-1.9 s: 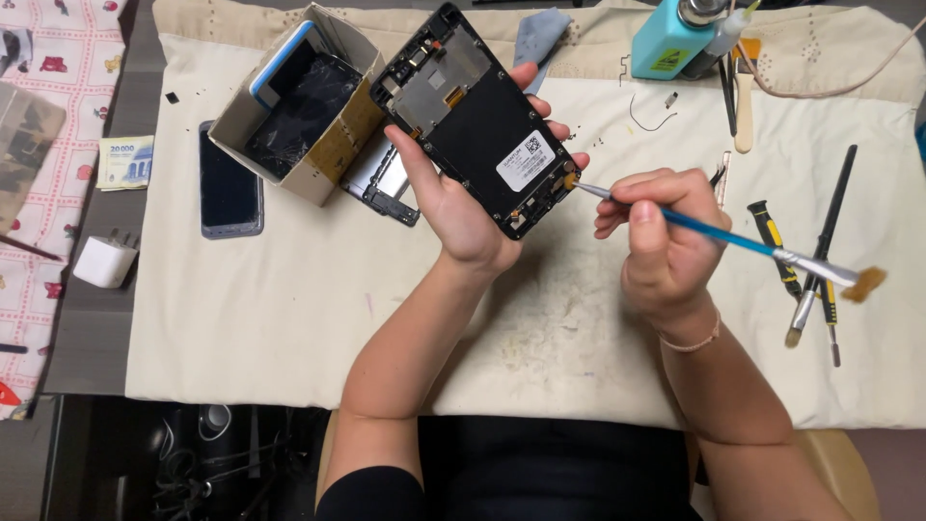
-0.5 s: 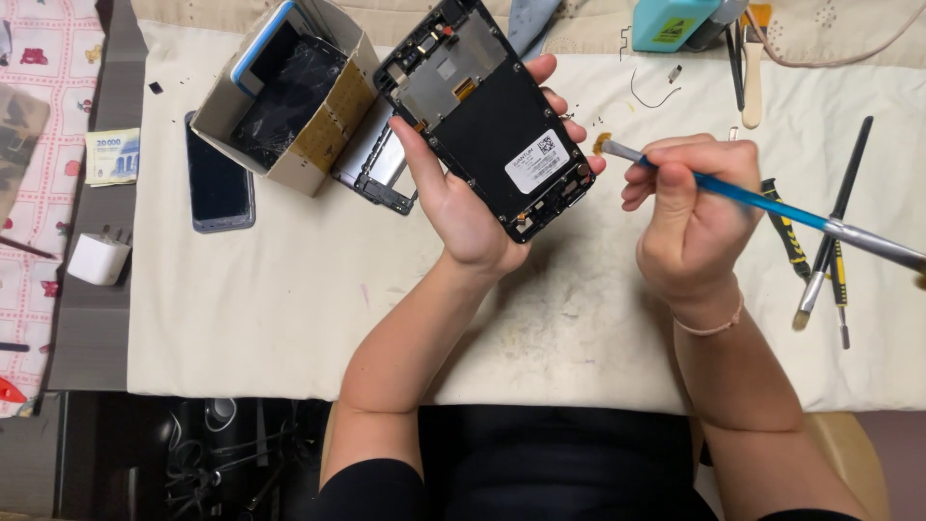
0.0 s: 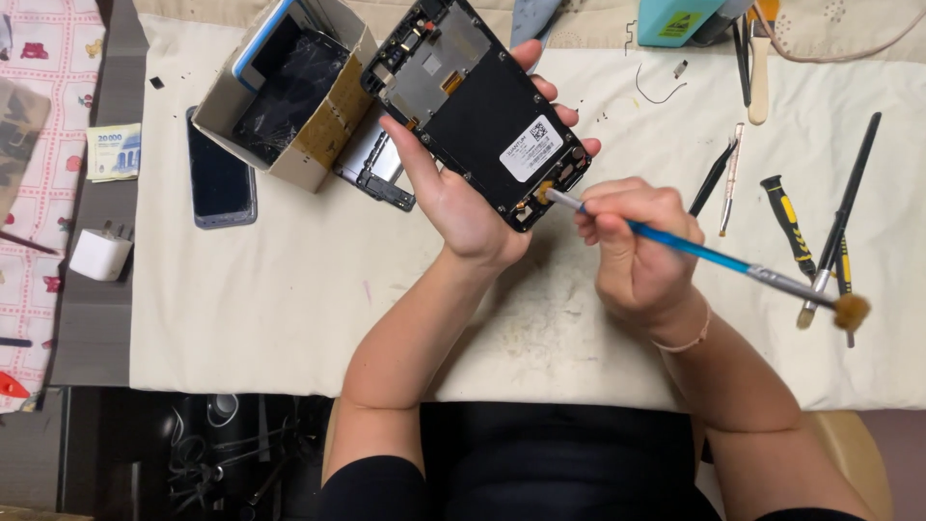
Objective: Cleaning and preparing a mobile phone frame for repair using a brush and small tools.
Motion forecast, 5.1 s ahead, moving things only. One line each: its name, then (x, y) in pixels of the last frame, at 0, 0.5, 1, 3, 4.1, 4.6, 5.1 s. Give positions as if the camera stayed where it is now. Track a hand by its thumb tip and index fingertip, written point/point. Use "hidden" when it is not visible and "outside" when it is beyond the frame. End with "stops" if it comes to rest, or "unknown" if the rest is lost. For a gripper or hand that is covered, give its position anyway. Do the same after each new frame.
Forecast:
black phone frame with white label: (477, 107) (476, 111) (499, 115) (516, 116) (533, 123) (534, 127) (545, 133)
blue double-ended brush: (697, 250) (727, 242) (749, 215) hidden (725, 184) (661, 245) (734, 188)
left hand: (384, 120)/(533, 51) (385, 119)/(535, 50) (414, 126)/(567, 67) (431, 95)/(574, 72) (454, 136)/(589, 84) (460, 141)/(593, 94) (467, 146)/(604, 95)
right hand: (601, 220)/(587, 212) (635, 198)/(625, 186) (639, 182)/(628, 180) outside (619, 165)/(604, 165) (590, 203)/(575, 194) (641, 154)/(622, 151)

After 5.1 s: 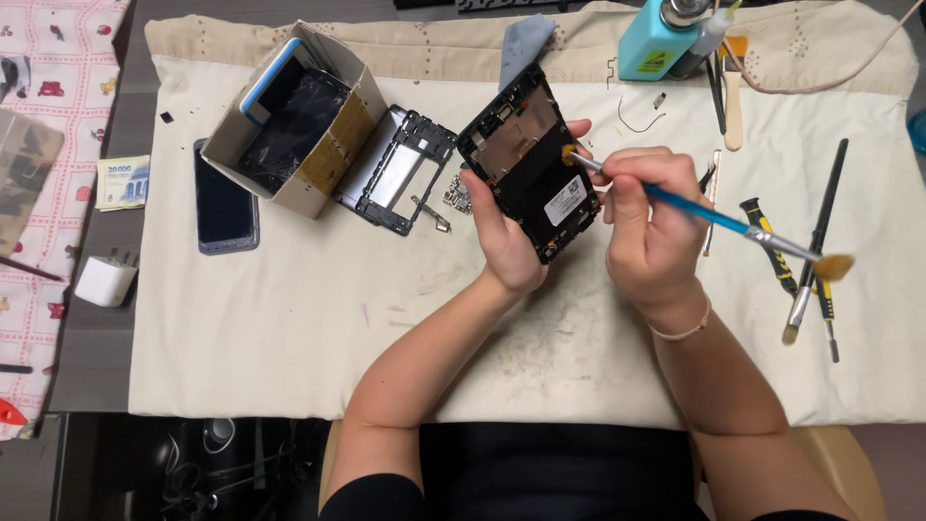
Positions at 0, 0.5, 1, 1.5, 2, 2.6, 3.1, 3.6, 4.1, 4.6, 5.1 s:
black phone frame with white label: (528, 162) (529, 161) (551, 170) (580, 178) (591, 190) (596, 196) (599, 196) (590, 189) (578, 181) (573, 178) (556, 167)
blue double-ended brush: (700, 211) (651, 261) (728, 198) (709, 224) (727, 219) (763, 213) (801, 171) (784, 182) (711, 217) (754, 189) (751, 179)
left hand: (456, 175)/(582, 128) (465, 174)/(585, 130) (492, 168)/(602, 133) (527, 168)/(594, 189) (546, 180)/(613, 186) (552, 185)/(626, 178) (545, 182)/(646, 180) (528, 158)/(648, 173) (526, 162)/(606, 166) (512, 153)/(632, 158) (499, 143)/(622, 152)
right hand: (615, 182)/(599, 178) (575, 218)/(563, 214) (640, 168)/(623, 166) (627, 185)/(606, 182) (640, 181)/(621, 178) (695, 173)/(675, 166) (746, 146)/(726, 140) (709, 144)/(693, 143) (637, 178)/(622, 175) (694, 147)/(672, 136) (670, 158)/(645, 164)

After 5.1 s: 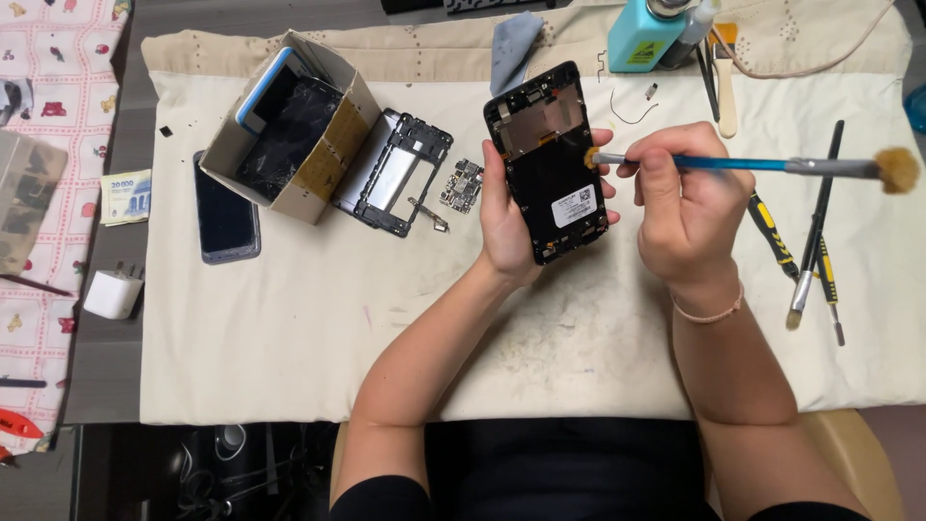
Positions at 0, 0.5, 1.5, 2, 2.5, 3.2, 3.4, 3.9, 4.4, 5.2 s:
black phone frame with white label: (546, 162) (521, 150) (446, 123) (442, 116) (419, 115) (427, 126) (421, 126) (428, 125) (421, 124) (410, 115)
blue double-ended brush: (738, 164) (621, 234) (635, 253) stops
long black paintbrush: (817, 224) (817, 224) (818, 219) (910, 234) (717, 288) (700, 283) (699, 298) (685, 318) (686, 315) (612, 148)
left hand: (488, 141)/(610, 143) (453, 138)/(573, 116) (374, 126)/(465, 77) (388, 125)/(480, 70) (358, 128)/(457, 62) (366, 132)/(461, 73) (353, 150)/(451, 72) (357, 149)/(460, 73) (352, 144)/(467, 70) (336, 137)/(451, 68)
right hand: (655, 146)/(632, 154) (551, 218)/(539, 226) (795, 275)/(838, 266) (849, 255)/(871, 266) (584, 193)/(583, 180) (568, 191)/(555, 167) (552, 195)/(540, 179) (537, 218)/(523, 215) (549, 210)/(532, 202) (566, 188)/(580, 213)

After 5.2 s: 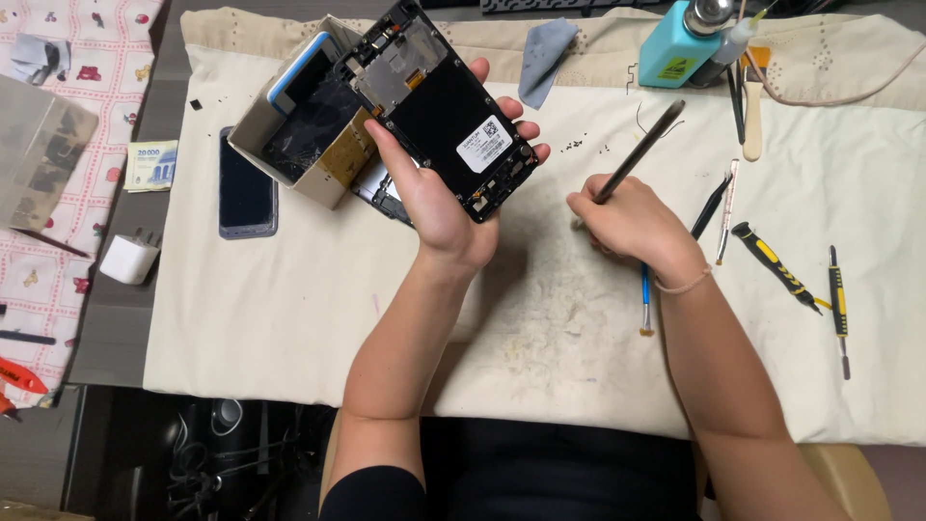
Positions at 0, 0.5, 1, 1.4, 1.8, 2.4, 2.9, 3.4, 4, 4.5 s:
black phone frame with white label: (438, 110) (457, 124) (447, 120) (448, 120) (450, 118) (452, 117) (466, 128) (462, 124) stops
long black paintbrush: (632, 161) (708, 304) (701, 331) (679, 329) (660, 331) (714, 326) (740, 314) (698, 331) (668, 329) (645, 338)
left hand: (365, 125)/(483, 69) (389, 147)/(498, 80) (380, 150)/(492, 75) (381, 147)/(493, 73) (381, 147)/(498, 72) (381, 143)/(498, 75) (392, 132)/(509, 83) stops
right hand: (582, 196)/(594, 222) (579, 201)/(589, 196) (553, 236)/(557, 234) (557, 225)/(561, 225) (567, 216)/(570, 219) (572, 224)/(575, 224) (612, 209)/(617, 210) (580, 215)/(580, 214) (585, 207)/(592, 206) (580, 211)/(588, 208)

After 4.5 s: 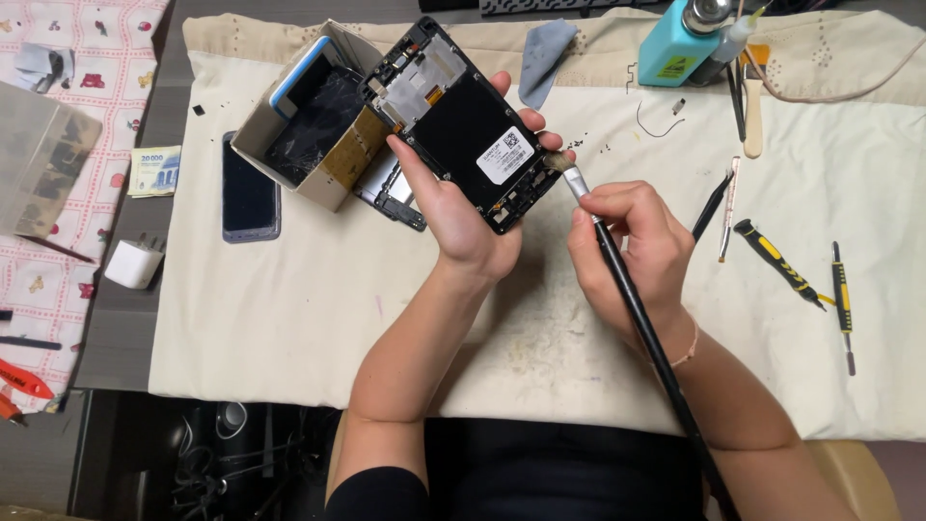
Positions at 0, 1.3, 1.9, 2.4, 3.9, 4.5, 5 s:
black phone frame with white label: (462, 124) (422, 115) (435, 120) (433, 120) (456, 119) (444, 119) (441, 117)
long black paintbrush: (648, 336) (732, 199) (707, 128) (736, 214) (690, 314) (670, 309) (659, 308)
left hand: (388, 138)/(505, 79) (350, 134)/(456, 68) (361, 133)/(472, 74) (363, 135)/(475, 76) (383, 138)/(494, 74) (371, 136)/(482, 76) (367, 137)/(479, 75)
right hand: (581, 211)/(589, 208) (594, 182)/(600, 185) (596, 174)/(595, 176) (627, 140)/(632, 141) (580, 219)/(557, 197) (583, 211)/(562, 187) (583, 213)/(566, 185)

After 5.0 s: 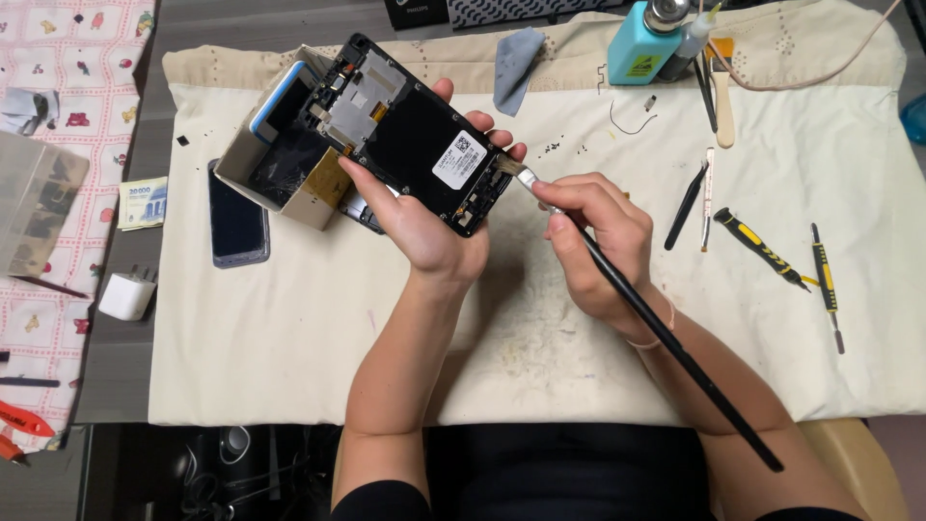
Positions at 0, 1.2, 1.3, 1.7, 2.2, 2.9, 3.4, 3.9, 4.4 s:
black phone frame with white label: (411, 135) (408, 134) (407, 135) (413, 134) (418, 130) (436, 138) (437, 137) (444, 139) (447, 140)
long black paintbrush: (637, 304) (627, 305) (617, 312) (607, 316) (624, 325) (645, 322) (632, 318) (643, 329) (634, 319)
left hand: (340, 159)/(444, 92) (338, 158)/(441, 90) (337, 157)/(442, 90) (344, 158)/(450, 90) (346, 164)/(459, 87) (373, 164)/(489, 97) (374, 167)/(488, 98) (382, 168)/(497, 100) (386, 168)/(502, 102)
right hand: (556, 217)/(538, 191) (557, 213)/(540, 189) (556, 217)/(540, 190) (535, 232)/(521, 202) (531, 248)/(511, 225) (538, 242)/(512, 223) (543, 236)/(519, 214) (533, 254)/(506, 234) (544, 240)/(539, 228)

